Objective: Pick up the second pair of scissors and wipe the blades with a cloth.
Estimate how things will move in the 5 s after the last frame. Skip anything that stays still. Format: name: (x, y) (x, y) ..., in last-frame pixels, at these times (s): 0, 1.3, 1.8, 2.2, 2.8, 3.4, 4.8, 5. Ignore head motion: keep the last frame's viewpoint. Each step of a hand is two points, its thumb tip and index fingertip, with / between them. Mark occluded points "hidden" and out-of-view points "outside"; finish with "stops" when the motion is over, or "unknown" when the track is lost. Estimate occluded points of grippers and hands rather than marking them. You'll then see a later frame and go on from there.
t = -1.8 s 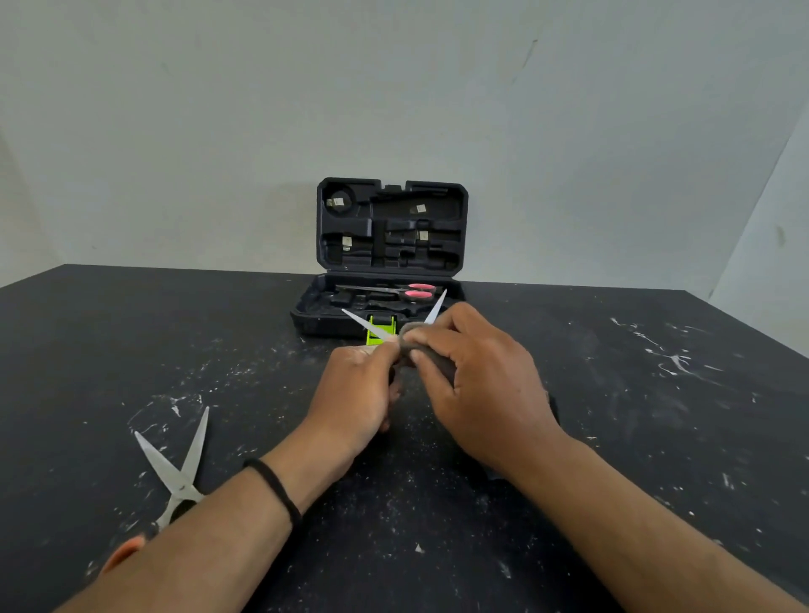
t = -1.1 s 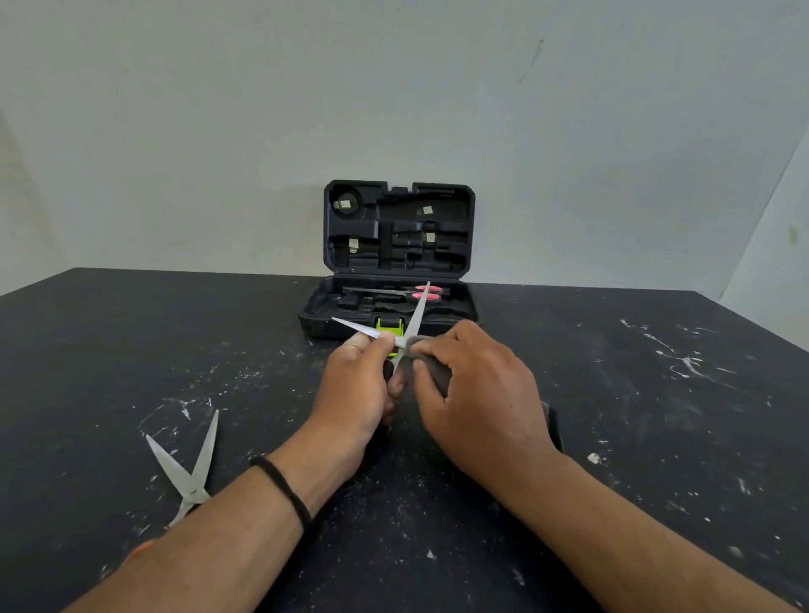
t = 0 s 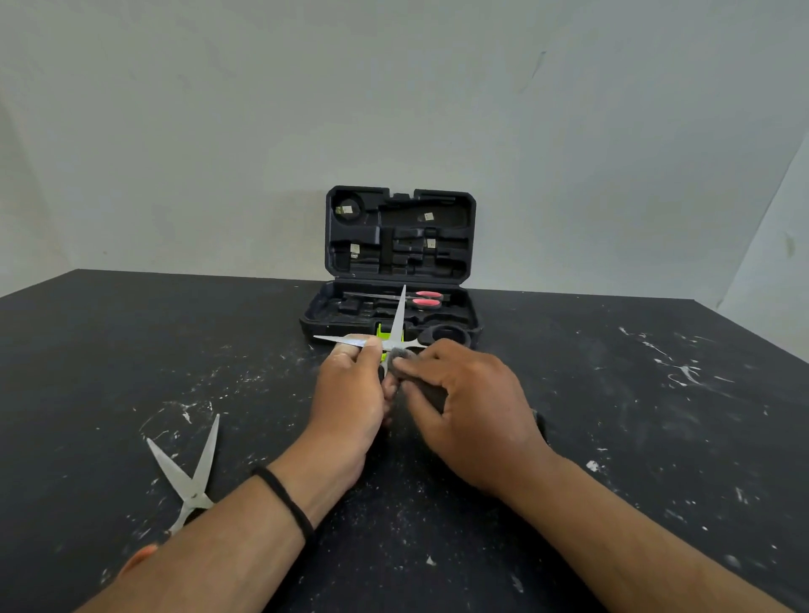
black-handled scissors: (394, 344) (387, 333) (391, 334) (367, 330) (395, 341) (399, 323) (403, 337) (406, 336)
dark grey cloth: (427, 388) (474, 429) (480, 440) (495, 441) (457, 381) (456, 437) (444, 389) (457, 384)
left hand: (374, 338)/(388, 360) (366, 317)/(378, 338) (376, 317)/(387, 341) (347, 318)/(357, 335) (381, 339)/(394, 345) (376, 317)/(393, 332) (375, 325)/(388, 352) (380, 324)/(388, 355)
right hand: (406, 378)/(389, 360) (442, 347)/(424, 333) (458, 344)/(434, 336) (481, 340)/(461, 343) (431, 350)/(424, 337) (435, 332)/(431, 312) (417, 364)/(397, 353) (434, 351)/(415, 344)

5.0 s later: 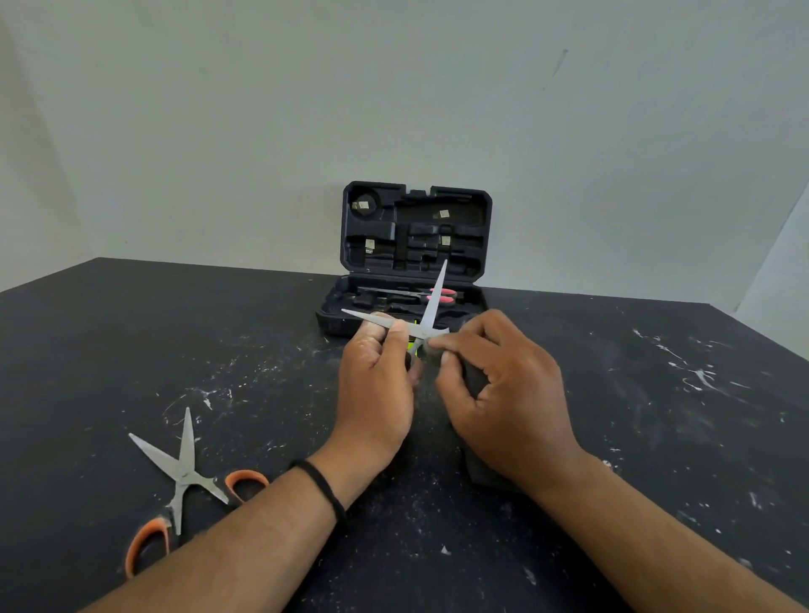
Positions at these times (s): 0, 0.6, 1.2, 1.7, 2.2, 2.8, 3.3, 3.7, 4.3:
black-handled scissors: (423, 331) (420, 329) (417, 338) (424, 340) (446, 343) (450, 345) (431, 353) stops
dark grey cloth: (474, 379) (465, 379) (450, 388) (474, 369) (506, 437) (508, 444) (482, 368) (482, 367) (542, 397)
left hand: (398, 318)/(404, 349) (398, 322)/(407, 352) (391, 329)/(403, 356) (401, 327)/(409, 357) (437, 331)/(432, 365) (441, 333)/(428, 367) (422, 332)/(419, 367) (412, 329)/(410, 364) (405, 338)/(410, 361)
right hand: (452, 347)/(433, 339) (443, 344)/(430, 324) (423, 366)/(403, 351) (454, 344)/(441, 332) (482, 322)/(466, 311) (479, 328)/(465, 316) (453, 351)/(440, 339) (451, 352)/(439, 348) (512, 318)/(510, 307)

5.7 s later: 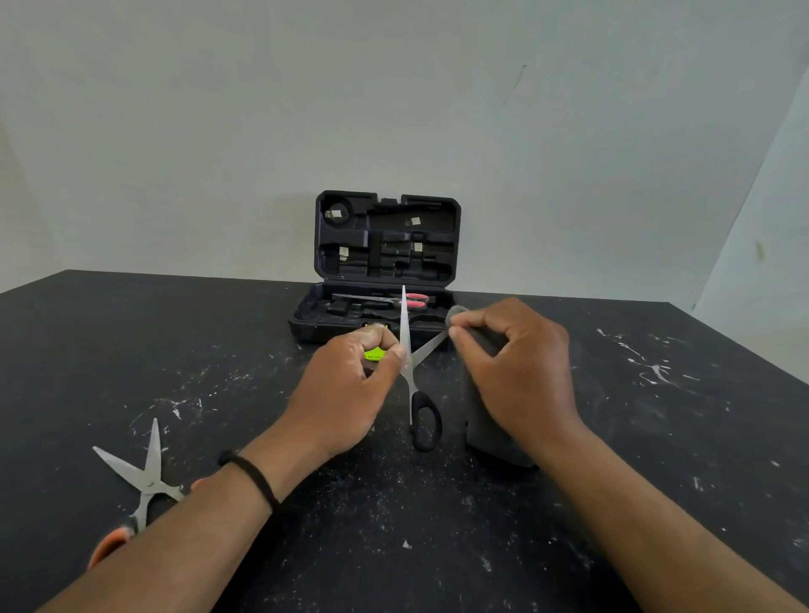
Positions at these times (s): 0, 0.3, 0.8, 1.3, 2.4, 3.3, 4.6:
black-handled scissors: (408, 365) (389, 352) (391, 353) (428, 335) (399, 318) (412, 317) (428, 330)
dark grey cloth: (487, 417) (491, 409) (448, 448) (490, 428) (423, 378) (435, 445) (472, 440)
left hand: (400, 341)/(396, 372) (378, 335)/(383, 361) (360, 364)/(379, 357) (397, 358)/(420, 373) (369, 340)/(392, 374) (380, 340)/(396, 382) (405, 348)/(404, 390)
right hand: (458, 326)/(453, 318) (471, 318)/(466, 308) (409, 374)/(418, 355) (453, 348)/(451, 338) (399, 364)/(391, 354) (410, 352)/(404, 350) (429, 338)/(419, 327)

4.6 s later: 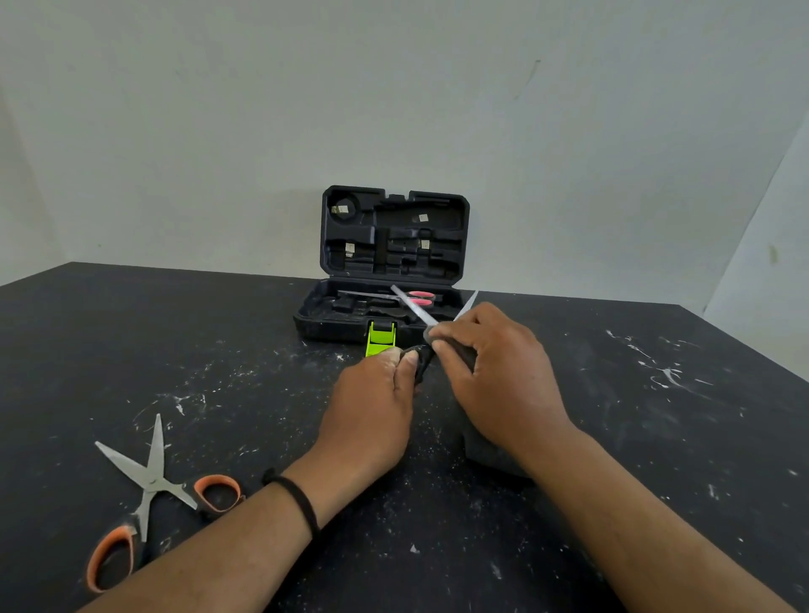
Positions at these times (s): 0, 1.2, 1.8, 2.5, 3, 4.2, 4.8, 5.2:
black-handled scissors: (437, 329) (431, 323) (384, 298) (400, 309) (402, 304) (436, 312) (421, 313) (399, 304)
dark grey cloth: (480, 442) (456, 454) (455, 450) (446, 458) (457, 444) (457, 435) (448, 441) (423, 420)
left hand: (413, 347)/(412, 390) (392, 339)/(405, 381) (352, 321)/(376, 362) (367, 327)/(375, 373) (369, 321)/(377, 367) (402, 332)/(422, 381) (387, 324)/(398, 376) (368, 321)/(396, 353)
right hand: (438, 337)/(428, 326) (419, 346)/(409, 332) (412, 354)/(401, 343) (398, 368)/(382, 362) (430, 355)/(415, 346) (443, 326)/(433, 316) (417, 356)/(405, 347) (414, 354)/(401, 348)

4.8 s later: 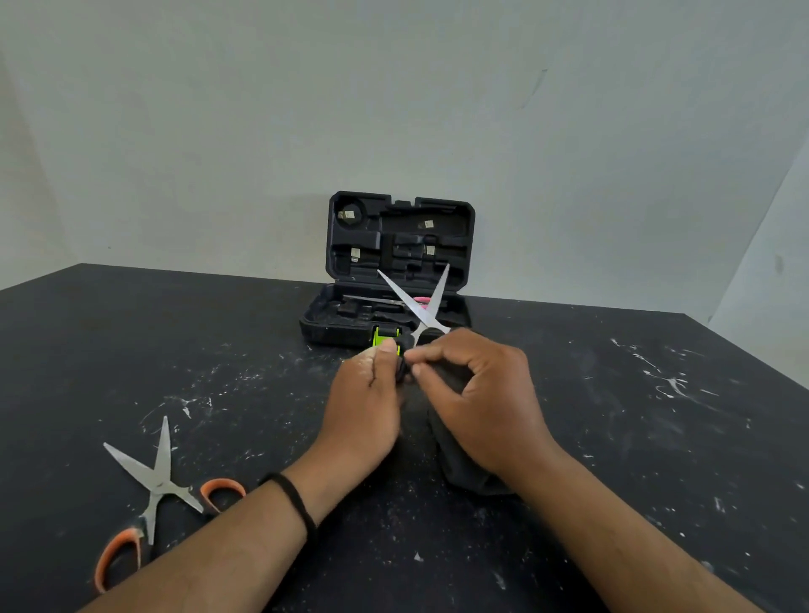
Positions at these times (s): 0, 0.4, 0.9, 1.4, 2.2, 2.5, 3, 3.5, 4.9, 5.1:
black-handled scissors: (427, 320) (405, 311) (421, 305) (483, 331) (469, 341) (467, 345) (458, 355) (471, 349) (461, 355) (459, 353)
dark grey cloth: (453, 449) (428, 427) (442, 437) (444, 446) (353, 449) (375, 365) (412, 368) (413, 382) (403, 371) (403, 371)
left hand: (393, 330)/(403, 382) (374, 327)/(402, 359) (374, 322)/(406, 348) (421, 335)/(423, 359) (348, 325)/(373, 306) (397, 347)/(401, 310) (416, 358)/(425, 314) (437, 370)/(433, 357) (428, 348)/(429, 355) (433, 353)/(431, 353)
right hand: (422, 363)/(411, 354) (420, 361)/(406, 355) (450, 322)/(461, 333) (473, 328)/(457, 347) (457, 346)/(447, 365) (454, 350)/(451, 376) (444, 360)/(452, 387) (458, 355)/(449, 377) (445, 359)/(460, 398) (445, 359)/(462, 396)

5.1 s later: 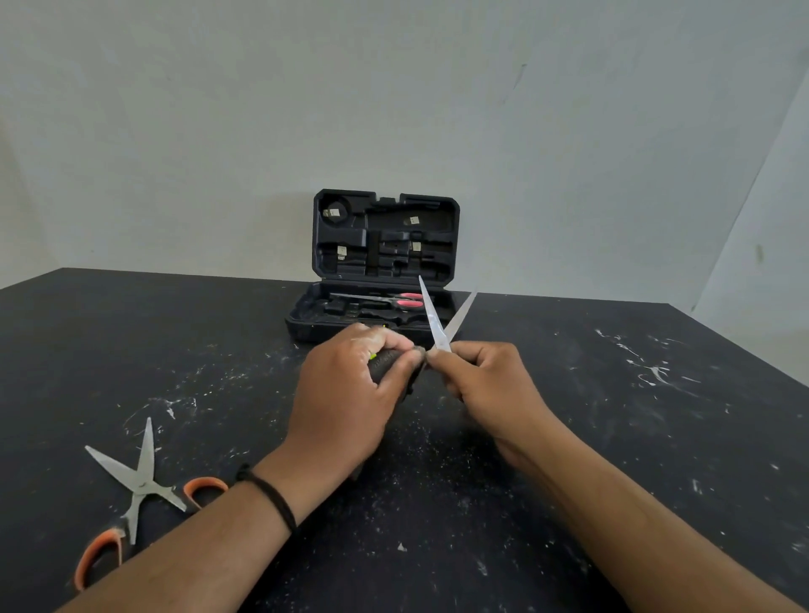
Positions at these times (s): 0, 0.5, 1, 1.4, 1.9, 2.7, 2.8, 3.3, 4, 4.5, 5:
black-handled scissors: (442, 346) (448, 342) (473, 330) (473, 331) (455, 340) (432, 358) (431, 360) (432, 366) (432, 364) (433, 358) (424, 360)
dark grey cloth: (386, 365) (387, 370) (379, 427) (357, 448) (285, 427) (395, 382) (394, 375) (403, 385) (401, 387) (403, 376) (383, 355)
left hand: (416, 347)/(414, 347) (417, 353)/(414, 358) (415, 355)/(417, 372) (392, 335)/(392, 348) (426, 371)/(413, 371) (430, 368)/(422, 368) (425, 363)/(419, 362) (429, 376)/(428, 374) (433, 375)/(428, 374) (433, 366)/(432, 361) (408, 336)/(410, 346)
right hand: (428, 352)/(446, 389) (434, 349)/(449, 384) (461, 336)/(454, 350) (457, 336)/(454, 355) (442, 342)/(448, 373) (438, 353)/(435, 391) (433, 353)/(434, 397) (438, 364)/(442, 405) (438, 360)/(454, 403) (441, 353)/(451, 399) (419, 366)/(421, 396)

